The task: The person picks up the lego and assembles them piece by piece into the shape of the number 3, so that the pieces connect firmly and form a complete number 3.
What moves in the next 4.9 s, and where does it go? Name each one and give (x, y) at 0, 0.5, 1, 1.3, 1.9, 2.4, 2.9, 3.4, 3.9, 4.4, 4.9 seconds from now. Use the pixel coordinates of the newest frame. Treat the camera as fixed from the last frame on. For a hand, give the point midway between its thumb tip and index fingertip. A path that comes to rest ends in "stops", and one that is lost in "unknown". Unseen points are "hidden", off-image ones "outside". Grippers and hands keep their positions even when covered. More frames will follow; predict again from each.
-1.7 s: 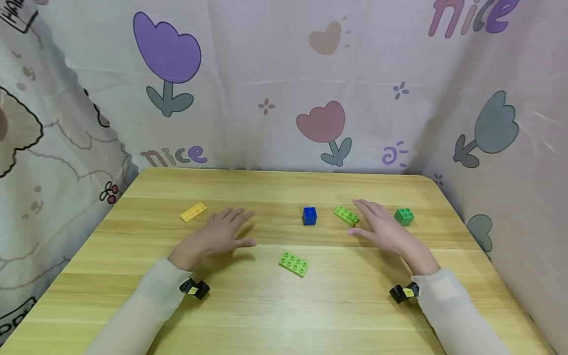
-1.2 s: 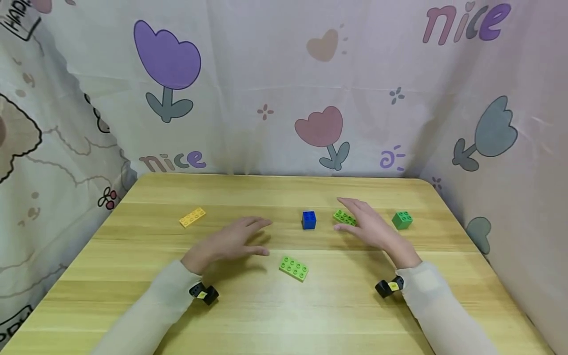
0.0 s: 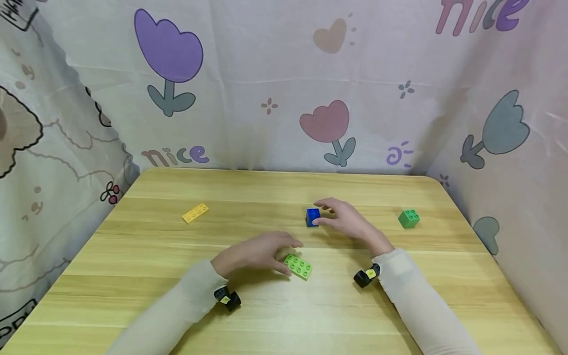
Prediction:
blue square lego brick: (313, 218) (312, 217) (313, 219) (313, 218) (312, 220) (314, 222) (315, 230) (315, 241) (311, 253) (308, 260) (307, 261)
left hand: (293, 262) (294, 269) stops
right hand: (309, 214) (306, 215) (306, 217) (306, 217) (304, 218) (305, 222) (307, 230) (306, 240) (302, 253) (299, 261) (299, 262)

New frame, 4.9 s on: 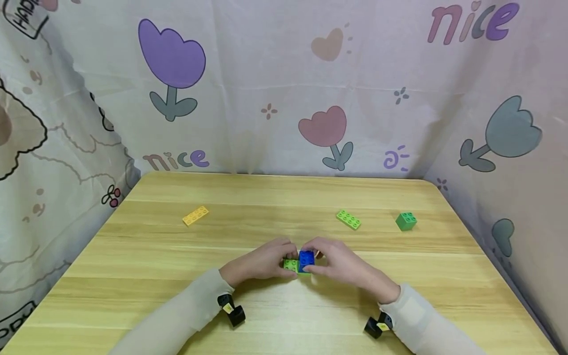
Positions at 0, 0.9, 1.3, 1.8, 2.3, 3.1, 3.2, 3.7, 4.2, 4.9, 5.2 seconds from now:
left hand: (290, 273) (290, 273) (289, 274) (289, 274) (290, 274) (284, 262) (282, 257) (267, 233) (245, 222) (212, 212) (203, 212)

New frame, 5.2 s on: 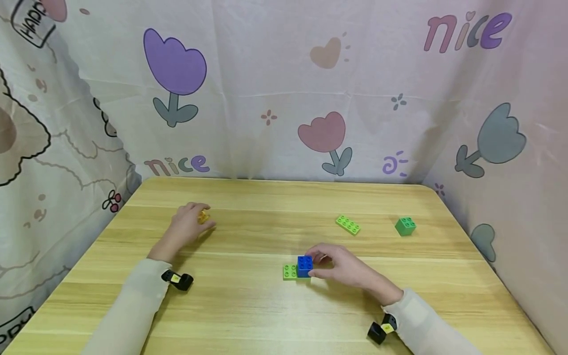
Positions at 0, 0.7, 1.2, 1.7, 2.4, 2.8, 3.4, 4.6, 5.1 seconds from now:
yellow flat lego plate: (202, 216) (198, 219) (198, 219) (204, 217) (228, 221) (238, 225) (251, 233) (290, 250) (298, 259)
left hand: (204, 216) (192, 218) (192, 219) (198, 217) (223, 220) (233, 225) (248, 233) (289, 254) (297, 263)

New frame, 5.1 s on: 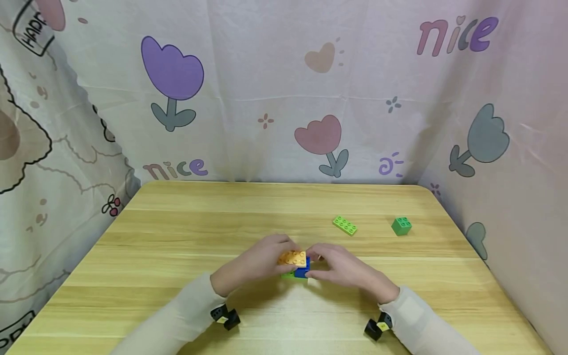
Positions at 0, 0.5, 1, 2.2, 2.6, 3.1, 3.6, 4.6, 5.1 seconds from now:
right hand: (299, 269) (299, 268) (298, 268) (299, 268) (300, 268) (302, 268) (303, 267) (340, 233) (365, 226)

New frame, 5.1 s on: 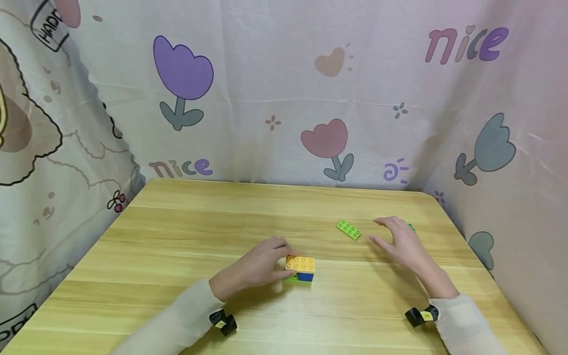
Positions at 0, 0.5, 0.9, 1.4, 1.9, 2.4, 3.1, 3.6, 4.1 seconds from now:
green square lego brick: (412, 228) (412, 228) (412, 228) (407, 232) (407, 232) (407, 232) (400, 227) (388, 227) (373, 230)
right hand: (370, 230) (394, 224) (402, 226) (405, 228) (405, 229) (405, 230) (398, 226) (385, 226) (368, 230)

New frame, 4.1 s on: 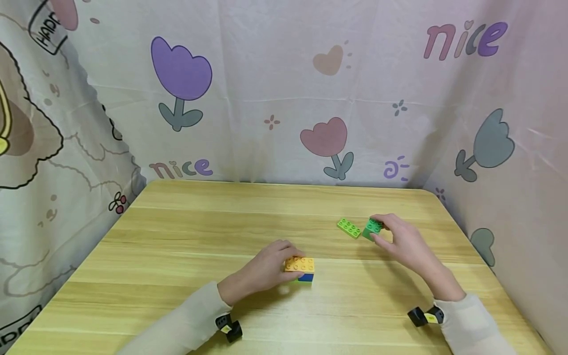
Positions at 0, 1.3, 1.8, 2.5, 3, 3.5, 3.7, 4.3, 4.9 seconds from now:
green square lego brick: (372, 229) (335, 247) (318, 256) (311, 259) stops
right hand: (369, 229) (328, 247) (311, 258) (303, 260) stops

